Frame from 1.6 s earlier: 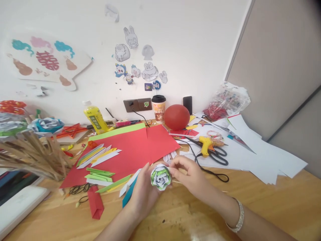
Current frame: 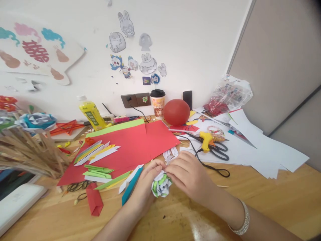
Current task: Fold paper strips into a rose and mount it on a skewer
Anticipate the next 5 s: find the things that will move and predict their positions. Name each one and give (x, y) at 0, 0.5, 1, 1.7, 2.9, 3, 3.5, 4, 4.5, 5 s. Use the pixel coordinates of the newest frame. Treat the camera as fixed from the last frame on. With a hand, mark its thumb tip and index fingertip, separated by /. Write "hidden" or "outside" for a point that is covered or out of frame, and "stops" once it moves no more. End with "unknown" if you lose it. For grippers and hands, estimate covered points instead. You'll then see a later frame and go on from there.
green and white paper rose: (161, 185) (163, 179) (163, 166) (164, 165) (162, 168) stops
left hand: (163, 165)/(164, 170) (162, 164)/(163, 164) (155, 159)/(160, 155) (155, 158)/(159, 151) (157, 157)/(168, 161) (158, 157)/(168, 161) (157, 157)/(165, 161) (158, 159)/(163, 167) (161, 159)/(167, 166) (159, 159)/(165, 166)
right hand: (168, 170)/(166, 176) (172, 165)/(169, 172) (174, 160)/(173, 163) (175, 159)/(172, 161) (171, 170)/(173, 174) (171, 170)/(172, 173) (169, 171)/(170, 171) (168, 171)/(171, 175) (170, 169)/(173, 176) (167, 172)/(171, 176)

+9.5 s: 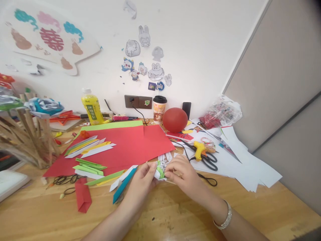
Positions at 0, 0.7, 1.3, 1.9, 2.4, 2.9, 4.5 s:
green and white paper rose: (160, 171) (160, 170) (159, 169) (155, 171) (155, 174) (159, 185) (158, 179)
left hand: (159, 161)/(160, 170) (158, 161)/(161, 168) (157, 159)/(162, 162) (153, 159)/(158, 160) (153, 161)/(158, 166) (162, 171)/(166, 176) (157, 166)/(164, 170)
right hand: (163, 171)/(166, 177) (166, 171)/(166, 175) (170, 171)/(168, 172) (167, 178)/(160, 175) (167, 183)/(157, 177) (168, 181)/(162, 182) (165, 178)/(164, 180)

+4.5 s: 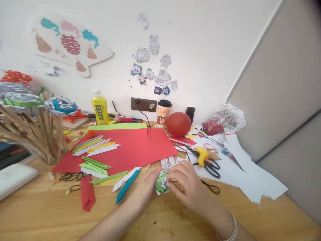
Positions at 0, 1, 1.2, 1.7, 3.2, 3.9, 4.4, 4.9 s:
green and white paper rose: (161, 182) (162, 181) (162, 186) (163, 196) (163, 193) (162, 203) (161, 198) (162, 194)
right hand: (169, 181)/(168, 183) (174, 179)/(168, 180) (170, 178)/(167, 175) (167, 187)/(165, 177) (172, 185)/(166, 178) (169, 189)/(165, 183) (170, 191)/(168, 191) (171, 186)/(167, 186)

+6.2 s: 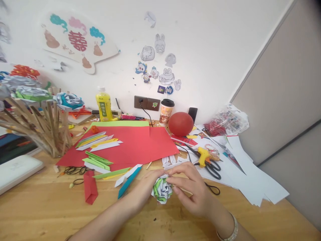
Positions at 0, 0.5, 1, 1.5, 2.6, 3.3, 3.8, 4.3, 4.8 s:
green and white paper rose: (162, 189) (163, 192) (164, 180) (166, 169) (96, 131) (79, 123) (129, 143) (136, 152) (133, 150)
left hand: (165, 171)/(172, 175) (167, 168)/(175, 177) (164, 165)/(172, 170) (158, 161)/(167, 158) (107, 131)/(93, 124) (93, 127)/(84, 122) (124, 139)/(133, 142) (131, 146)/(138, 146) (125, 143)/(133, 144)
right hand: (178, 187)/(166, 182) (172, 197)/(162, 188) (183, 175)/(175, 164) (167, 175)/(165, 157) (166, 173)/(161, 165) (164, 183)/(157, 180) (160, 178)/(158, 180) (163, 179)/(159, 181) (163, 176)/(158, 180)

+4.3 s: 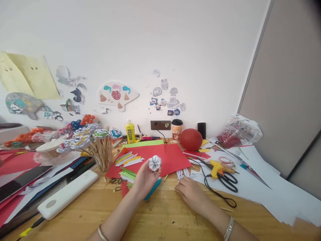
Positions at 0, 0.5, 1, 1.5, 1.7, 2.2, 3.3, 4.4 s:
green and white paper rose: (155, 163) (153, 161) (127, 155) (141, 168) stops
wooden skewer stick: hidden hidden hidden hidden hidden hidden (172, 154) (179, 167)
left hand: (151, 159)/(156, 159) (148, 157)/(153, 157) (126, 150)/(127, 149) (147, 170)/(145, 161) (130, 156)/(129, 150) (94, 137)/(91, 141) (141, 136)/(143, 142) (179, 165)/(178, 172)
right hand: (179, 189)/(176, 192) (179, 187)/(176, 191) (174, 192)/(166, 192) (151, 197)/(145, 199) (169, 194)/(159, 196) (174, 192)/(165, 195) (186, 175)/(176, 160) (182, 172)/(177, 182)

